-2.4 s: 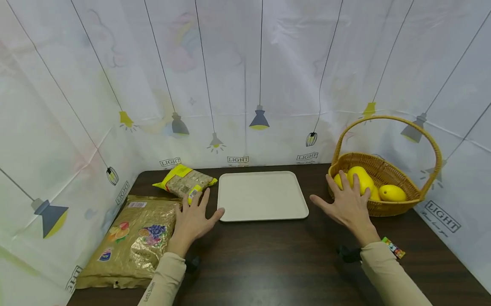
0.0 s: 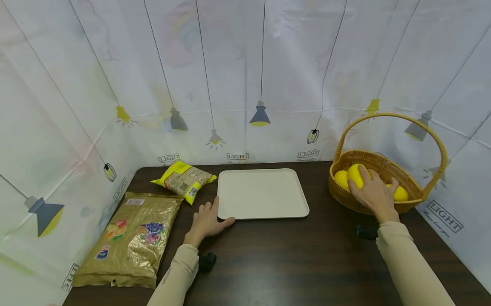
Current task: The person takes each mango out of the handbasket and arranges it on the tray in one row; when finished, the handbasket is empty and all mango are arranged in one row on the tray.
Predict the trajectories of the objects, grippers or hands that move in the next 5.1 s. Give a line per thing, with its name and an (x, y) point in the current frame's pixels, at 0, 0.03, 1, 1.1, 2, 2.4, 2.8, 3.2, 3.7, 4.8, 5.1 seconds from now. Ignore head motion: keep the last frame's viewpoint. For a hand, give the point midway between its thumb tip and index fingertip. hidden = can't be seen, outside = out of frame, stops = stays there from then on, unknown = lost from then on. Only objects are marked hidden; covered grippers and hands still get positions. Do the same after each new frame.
yellow mango: (358, 177) (358, 177) (342, 166) (338, 166) (283, 185) (271, 185) (259, 184) (248, 184) (234, 184) (226, 184) (226, 184)
right hand: (358, 171) (359, 171) (344, 162) (339, 162) (287, 183) (276, 184) (265, 184) (253, 183) (239, 184) (230, 184) (234, 183)

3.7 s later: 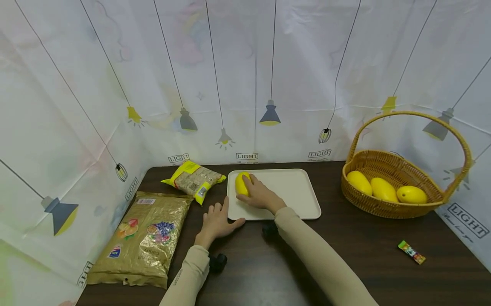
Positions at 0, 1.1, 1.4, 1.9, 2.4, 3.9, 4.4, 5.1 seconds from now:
right hand: (249, 184) (240, 185) (244, 183) (268, 182) (290, 180) (393, 180) (398, 181) (400, 180)

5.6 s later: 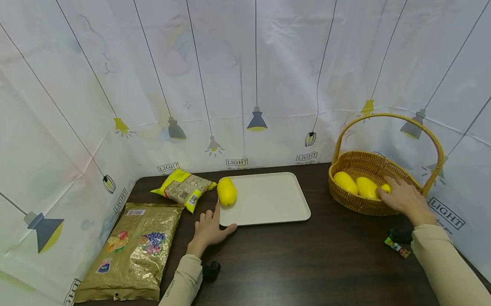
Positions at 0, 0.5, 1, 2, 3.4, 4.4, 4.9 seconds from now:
yellow mango: (391, 191) (392, 187) (390, 182) (354, 165) (285, 184) (257, 190) (245, 190)
right hand: (385, 180) (391, 176) (389, 177) (357, 163) (291, 183) (264, 190) (251, 190)

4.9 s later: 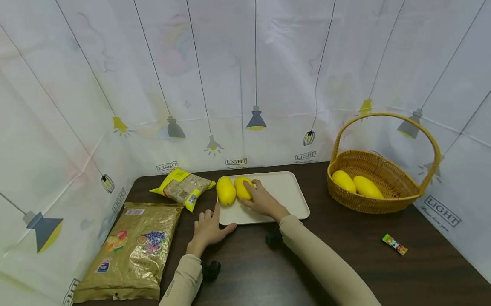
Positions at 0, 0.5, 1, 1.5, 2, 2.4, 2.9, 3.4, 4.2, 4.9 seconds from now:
yellow mango: (367, 188) (367, 188) (367, 188) (367, 188) (367, 188) (367, 188) (367, 188) (367, 186) (370, 182) (368, 168)
right hand: (251, 190) (250, 190) (259, 188) (287, 180) (334, 169) (354, 169) (369, 174) (368, 177) (371, 173) (369, 156)

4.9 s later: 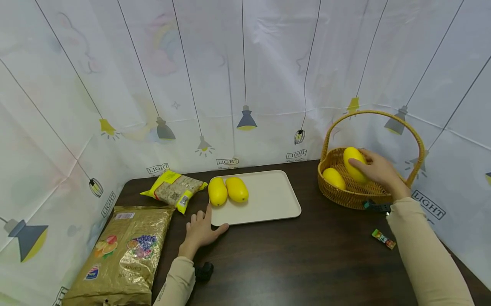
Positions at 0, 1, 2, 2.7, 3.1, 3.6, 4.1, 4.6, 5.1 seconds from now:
yellow mango: (355, 165) (308, 171) (274, 189) (259, 188) stops
right hand: (358, 153) (311, 162) (276, 182) (261, 177) (258, 177) (257, 176) (269, 171) (295, 161) (325, 162)

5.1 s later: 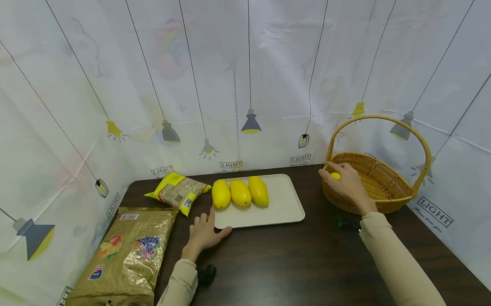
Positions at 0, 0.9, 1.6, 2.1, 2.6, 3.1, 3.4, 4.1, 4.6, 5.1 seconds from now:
yellow mango: (337, 179) (337, 179) (338, 182) (339, 182) (348, 178) (351, 172) (348, 172) (325, 175) (306, 182) (289, 191)
right hand: (329, 166) (345, 173) (339, 175) (340, 176) (350, 170) (352, 164) (350, 163) (327, 165) (310, 173) (293, 181)

